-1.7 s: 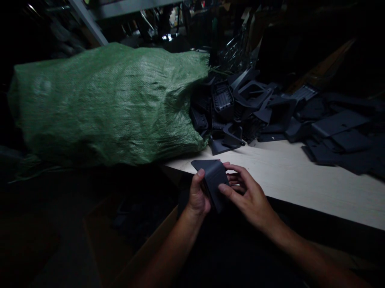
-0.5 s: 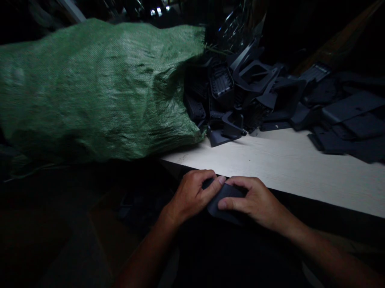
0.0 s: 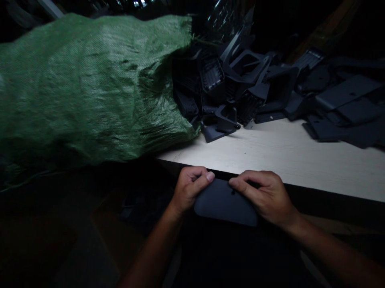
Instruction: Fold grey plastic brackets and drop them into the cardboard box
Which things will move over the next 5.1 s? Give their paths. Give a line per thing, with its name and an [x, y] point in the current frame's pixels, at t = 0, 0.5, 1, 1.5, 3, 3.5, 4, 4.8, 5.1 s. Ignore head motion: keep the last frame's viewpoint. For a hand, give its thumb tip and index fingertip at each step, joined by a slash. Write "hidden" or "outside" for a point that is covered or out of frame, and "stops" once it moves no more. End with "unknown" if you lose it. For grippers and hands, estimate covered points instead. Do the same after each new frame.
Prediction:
grey plastic bracket with keyhole: [224, 203] [231, 201] [208, 166] [219, 180] [231, 189] [222, 176] [225, 176] [219, 182] [209, 183]
left hand: [213, 172]/[203, 188] [220, 183]/[208, 194] [190, 164]/[192, 173] [192, 164]/[208, 172] [197, 164]/[204, 165] [202, 166]/[198, 180] [198, 165]/[211, 175] [213, 169]/[222, 169] [200, 167]/[212, 168]
right hand: [230, 180]/[233, 191] [223, 174]/[235, 188] [250, 142]/[247, 150] [220, 194]/[214, 189] [236, 171]/[237, 189] [255, 153]/[251, 153] [235, 180]/[226, 183] [224, 188]/[218, 187] [218, 192]/[212, 183]

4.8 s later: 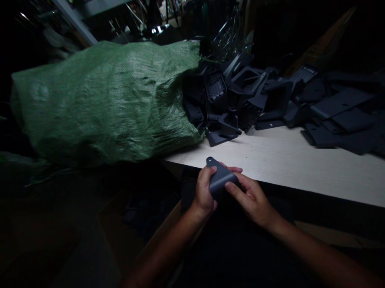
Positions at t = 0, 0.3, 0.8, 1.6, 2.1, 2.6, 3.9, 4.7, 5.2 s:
grey plastic bracket with keyhole: [220, 179] [211, 179] [195, 186] hidden hidden hidden hidden hidden hidden
green woven sack: [111, 104] [111, 104] [111, 104] [111, 104] [111, 104] [111, 104] [96, 102] [80, 92] [80, 92]
left hand: [215, 168]/[223, 168] [204, 166]/[214, 167] [181, 168]/[198, 165] [165, 207]/[164, 209] unknown
right hand: [224, 183]/[219, 184] [219, 187]/[214, 180] [199, 177]/[201, 190] [219, 170]/[217, 169] unknown

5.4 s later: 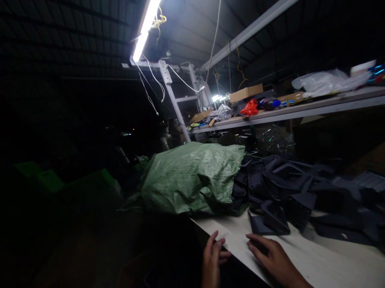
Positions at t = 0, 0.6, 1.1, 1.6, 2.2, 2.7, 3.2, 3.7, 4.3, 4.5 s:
ribbed grey plastic bracket: hidden hidden hidden hidden hidden hidden hidden hidden [378, 227] outside
right hand: [249, 243]/[245, 236] [257, 251]/[250, 241] [372, 285]/[355, 268] outside outside outside outside outside [373, 233]/[378, 217] [359, 219]/[360, 214]

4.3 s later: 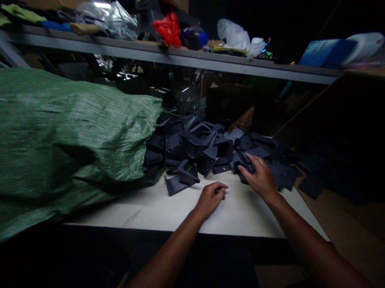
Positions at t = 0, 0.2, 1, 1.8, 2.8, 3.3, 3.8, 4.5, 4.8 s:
ribbed grey plastic bracket: [242, 163] [243, 169] [270, 142] [210, 212] [186, 231] [185, 223] [185, 218] [182, 216] [183, 215]
grey plastic cover plate with keyhole: [248, 176] [248, 176] [248, 176] [248, 176] [239, 180] [230, 198] [192, 218] [189, 217] [188, 216]
left hand: [226, 190]/[229, 189] [225, 190]/[228, 189] [225, 188]/[228, 187] [210, 211]/[212, 214] [174, 205]/[205, 220] [162, 195]/[190, 193] [172, 194]/[191, 192] stops
right hand: [240, 168]/[242, 158] [235, 161]/[235, 158] [281, 136]/[281, 134] [251, 168]/[251, 160] [241, 187]/[239, 173] [231, 207]/[228, 190] [197, 234]/[196, 203] [191, 236]/[190, 207] [191, 235]/[190, 206]

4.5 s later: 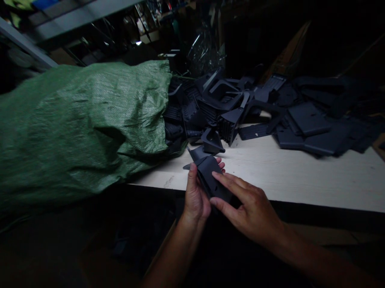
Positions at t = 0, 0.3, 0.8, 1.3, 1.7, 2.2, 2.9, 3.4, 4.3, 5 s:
ribbed grey plastic bracket: [206, 181] [205, 180] [205, 179] [204, 180] [205, 178] [202, 180] [205, 186] [202, 185] [218, 194] [206, 167]
grey plastic cover plate with keyhole: [215, 181] [214, 180] [212, 179] [211, 179] [210, 179] [208, 182] [212, 191] [210, 188] [218, 193] [205, 170]
left hand: [192, 162]/[216, 161] [192, 162]/[215, 161] [192, 163]/[213, 161] [190, 161]/[213, 158] [189, 166]/[209, 154] [185, 150]/[193, 156] [191, 150]/[196, 159] [185, 147]/[190, 153] [204, 175]/[200, 186] [187, 172]/[188, 180]
right hand: [215, 198]/[212, 173] [215, 197]/[211, 172] [214, 196]/[210, 172] [211, 195]/[209, 170] [211, 171]/[211, 159] [206, 183]/[205, 167] [208, 193]/[206, 172] [212, 192]/[209, 177] [212, 169]/[222, 185] [212, 173]/[203, 174]

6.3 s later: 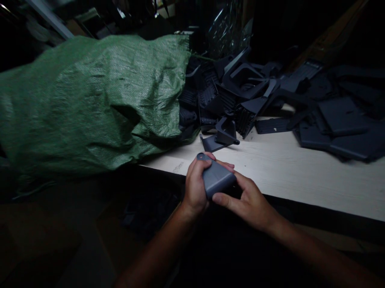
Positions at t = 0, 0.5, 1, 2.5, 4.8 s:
ribbed grey plastic bracket: [217, 178] [218, 184] [226, 178] [220, 186] hidden
grey plastic cover plate with keyhole: [220, 185] [220, 188] [229, 178] [224, 196] hidden
left hand: [209, 161]/[212, 159] [204, 160]/[214, 161] [205, 159]/[210, 161] [212, 161]/[221, 169] [165, 208]/[167, 213]
right hand: [214, 196]/[213, 167] [228, 180]/[220, 184] [234, 166]/[230, 176] [223, 198]/[219, 196] [242, 156]/[241, 156]

